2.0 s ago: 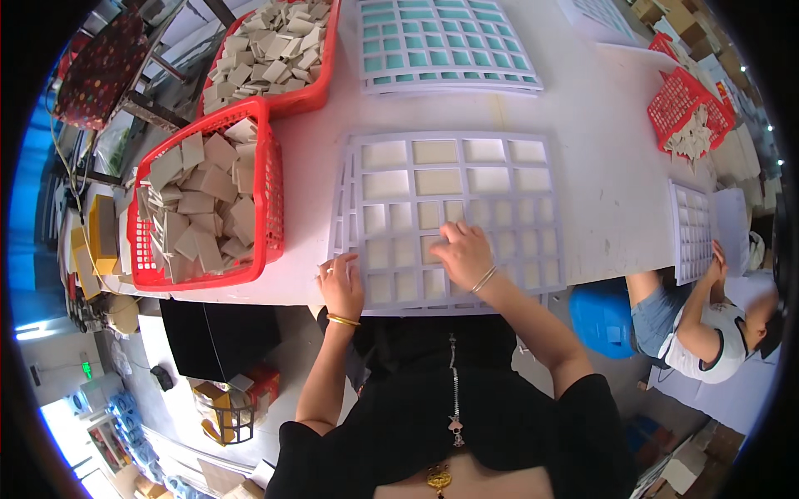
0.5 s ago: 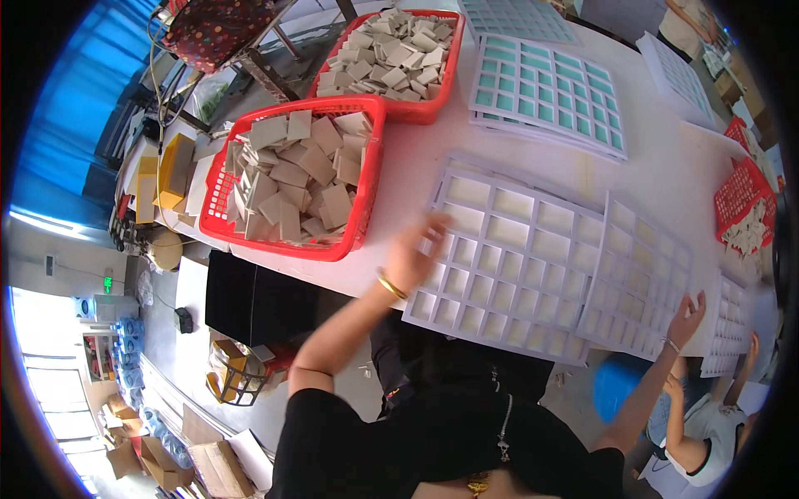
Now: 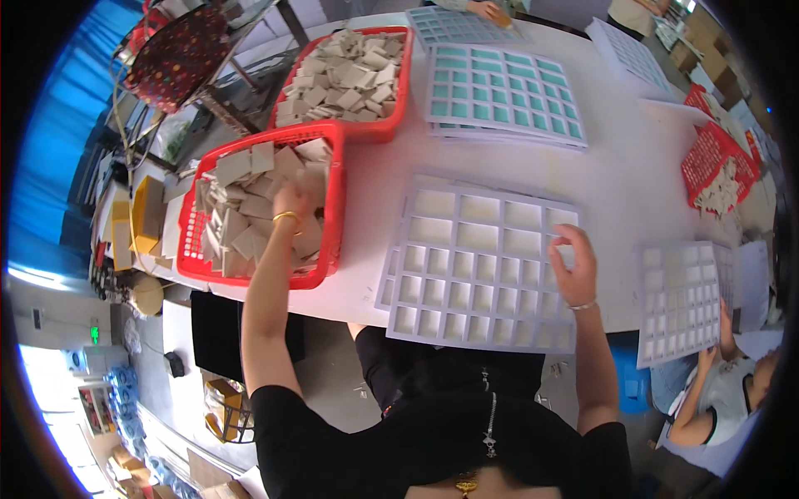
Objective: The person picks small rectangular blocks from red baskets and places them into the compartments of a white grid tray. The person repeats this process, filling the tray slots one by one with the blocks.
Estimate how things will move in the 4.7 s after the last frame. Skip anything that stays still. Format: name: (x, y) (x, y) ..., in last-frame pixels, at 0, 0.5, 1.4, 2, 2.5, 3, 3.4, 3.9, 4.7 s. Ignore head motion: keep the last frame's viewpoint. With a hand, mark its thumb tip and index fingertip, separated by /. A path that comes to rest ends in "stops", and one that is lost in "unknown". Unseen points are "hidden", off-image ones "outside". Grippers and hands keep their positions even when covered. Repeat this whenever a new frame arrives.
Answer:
large beige block: hidden (474, 260) (481, 237) stops
large beige block: hidden (477, 241) (549, 228) (486, 211) stops
left hand: (312, 190)/(296, 191) (453, 260)/(452, 242) (463, 232)/(461, 221) (470, 268)/(478, 254) (467, 270)/(478, 254) (463, 256)/(470, 247) (376, 95)/(375, 76) (391, 84)/(397, 70) (449, 159)/(444, 155)
right hand: (555, 250)/(559, 229) (503, 239)/(482, 241) (556, 240)/(551, 231) (495, 226)/(495, 208) (489, 222)/(482, 210) (475, 228)/(477, 223) (470, 231)/(475, 225) (471, 235)/(475, 223) (477, 221)/(475, 212)

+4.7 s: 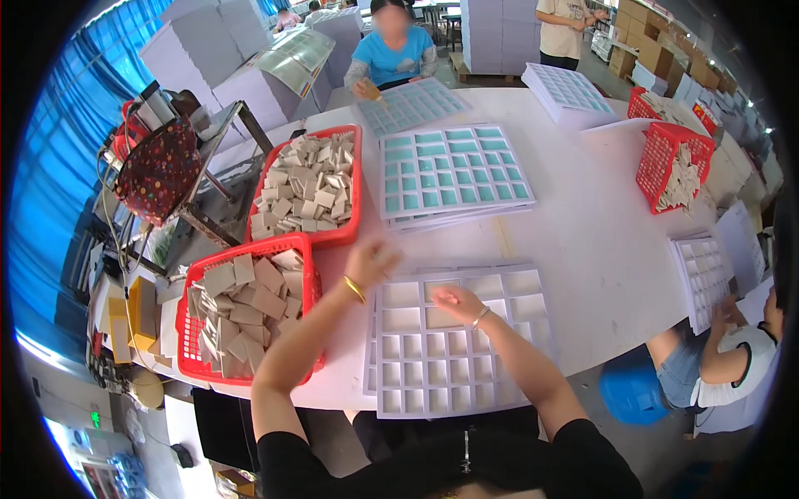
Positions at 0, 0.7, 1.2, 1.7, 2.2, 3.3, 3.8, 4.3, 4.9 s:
small beige block: hidden (427, 358) (417, 336) (430, 346) (431, 347) hidden (431, 344) stops
small beige block: hidden (443, 348) (480, 323) (470, 331) (468, 330) hidden (453, 341) stops
small beige block: hidden hidden hidden hidden hidden (430, 345) (482, 339) (454, 368) (452, 369)
small beige block: hidden hidden hidden hidden hidden hidden hidden (316, 210) (429, 370)
left hand: (396, 253)/(392, 251) (427, 367)/(428, 350) (408, 338)/(409, 334) (423, 339)/(431, 341) (429, 335)/(439, 335) (411, 343)/(405, 327) (313, 226)/(297, 223) (307, 206)/(301, 205) (425, 367)/(426, 362)
right hand: (434, 302)/(432, 294) (451, 349)/(451, 339) (487, 324)/(489, 314) (478, 331)/(477, 319) (474, 330)/(474, 319) (442, 347)/(444, 335) (495, 343)/(499, 330) (459, 369)/(456, 363) (457, 371)/(459, 371)

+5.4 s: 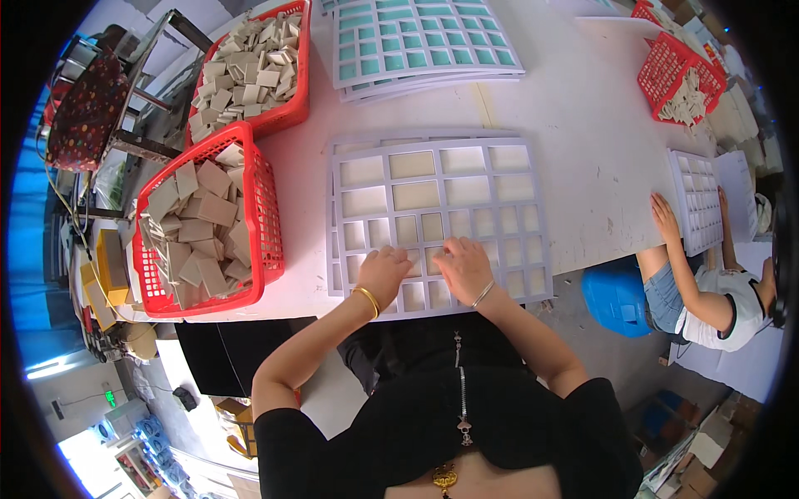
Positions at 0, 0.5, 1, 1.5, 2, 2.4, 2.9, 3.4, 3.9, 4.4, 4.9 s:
white grid tray: (441, 227) (441, 227) (451, 220) (490, 217) (438, 209) (444, 201) (578, 156) (586, 186) (701, 202) stops
white grid tray: hidden hidden hidden hidden (412, 196) (410, 190) (388, 200) (405, 200) (418, 230) stops
left hand: (399, 270)/(405, 265) (363, 265)/(360, 245) (370, 272)/(354, 256) (406, 272)/(393, 257) (362, 287)/(346, 278) (308, 248)/(323, 245) (308, 238)/(311, 242) (308, 235)/(311, 238) (324, 258)/(320, 254) (219, 270)/(197, 255) (211, 240)/(204, 231)
right hand: (445, 267)/(439, 262) (501, 247)/(517, 220) (557, 226)/(558, 222) (593, 231)/(598, 224) (563, 215)/(564, 204) (576, 216)/(575, 204) (681, 214)/(679, 203) (664, 182)/(678, 176) (567, 176)/(575, 153) (541, 217)/(547, 200) (528, 287)/(525, 297)

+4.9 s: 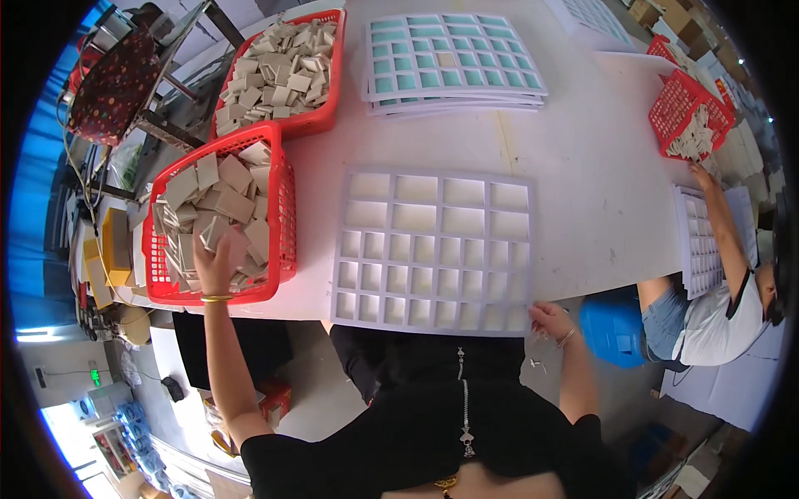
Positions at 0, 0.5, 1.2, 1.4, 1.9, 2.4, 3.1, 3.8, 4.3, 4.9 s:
white grid tray: (433, 251) (454, 237) stops
large beige block: (218, 237) (418, 252) (451, 233) (451, 233) (465, 241) (432, 211) stops
large beige block: (228, 246) (432, 264) (500, 185) (506, 184) (505, 188) (507, 188) (428, 181) stops
left hand: (228, 233)/(222, 223) (419, 246)/(415, 235) (426, 206)/(417, 199) (451, 236)/(437, 212) (452, 269)/(450, 242) (418, 229)/(424, 210) (412, 238)/(416, 231) (415, 240)/(422, 227) (317, 107)/(311, 89) (316, 89)/(304, 84)
right hand: (531, 309)/(527, 319) (458, 284)/(459, 264) (520, 200)/(524, 197) (524, 199)/(528, 196) (524, 202)/(527, 200) (524, 202)/(528, 199) (445, 178)/(444, 170) (443, 192)/(440, 192) (439, 206)/(434, 192) (437, 205)/(436, 195)

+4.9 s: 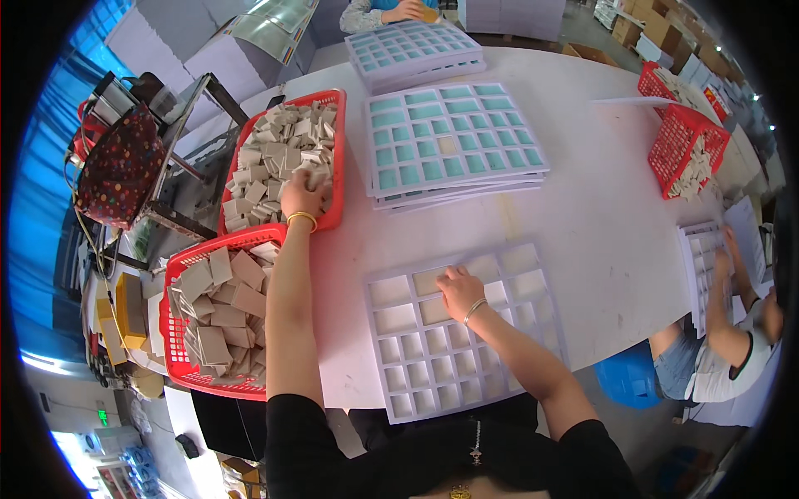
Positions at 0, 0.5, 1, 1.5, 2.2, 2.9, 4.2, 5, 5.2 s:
small beige block: hidden (392, 259) (415, 304) (464, 325) (460, 334) hidden (462, 339) stops
small beige block: hidden hidden hidden (406, 340) (437, 340) stops
small beige block: hidden hidden hidden hidden hidden (397, 346) (469, 367) stops
small beige block: hidden hidden hidden hidden hidden hidden (429, 377) (447, 372) (449, 370)
left hand: (320, 180)/(307, 174) (389, 254)/(392, 260) (406, 313)/(421, 301) (409, 338)/(412, 335) (435, 330)/(424, 325) (396, 346)/(396, 328) (427, 375)/(428, 362) (432, 397)/(440, 379) (433, 395)/(445, 377)
right hand: (445, 294)/(443, 285) (437, 273)/(441, 247) (419, 316)/(423, 298) (472, 316)/(469, 308) (461, 328)/(459, 321) (443, 346)/(426, 335) (465, 364)/(465, 353) (459, 362)/(448, 351) (474, 348)/(463, 333)

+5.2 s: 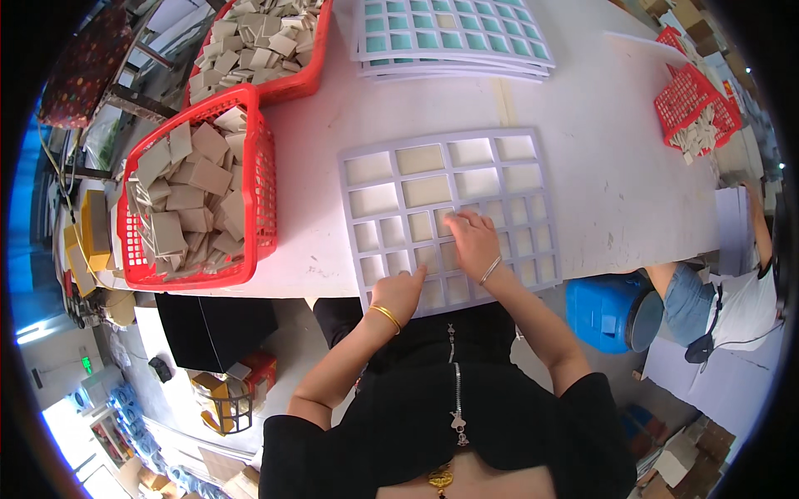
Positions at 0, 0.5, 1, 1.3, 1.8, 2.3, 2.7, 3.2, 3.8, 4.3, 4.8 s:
white grid tray: (452, 222) (452, 222) (589, 212) (638, 202) (649, 201) stops
stack of teal-backed grid trays: (451, 27) (451, 27) (451, 27) (451, 27) (451, 27) (443, 35) (459, 129) (450, 201) stops
small beige block: hidden hidden (496, 258) (433, 173) (409, 206) (385, 240) (367, 267) (344, 335) (401, 281) (417, 235) (415, 239)
left hand: (408, 287)/(421, 268) (347, 272)/(335, 246) (505, 236)/(508, 213) (426, 145)/(424, 139) (365, 108)/(345, 87) (356, 115)/(331, 93) (363, 244)/(339, 215) (340, 312)/(327, 292) (377, 251)/(372, 243) (249, 277)/(241, 273) (239, 214)/(235, 193)
right hand: (457, 236)/(446, 216) (555, 230)/(571, 216) (667, 229)/(681, 233) (646, 195)/(664, 189) (551, 91)/(551, 90) (545, 97)/(537, 102) (577, 191)/(565, 198) (568, 262)/(559, 270) (417, 300)/(416, 279) (426, 223)/(422, 218) (423, 236)/(419, 228)

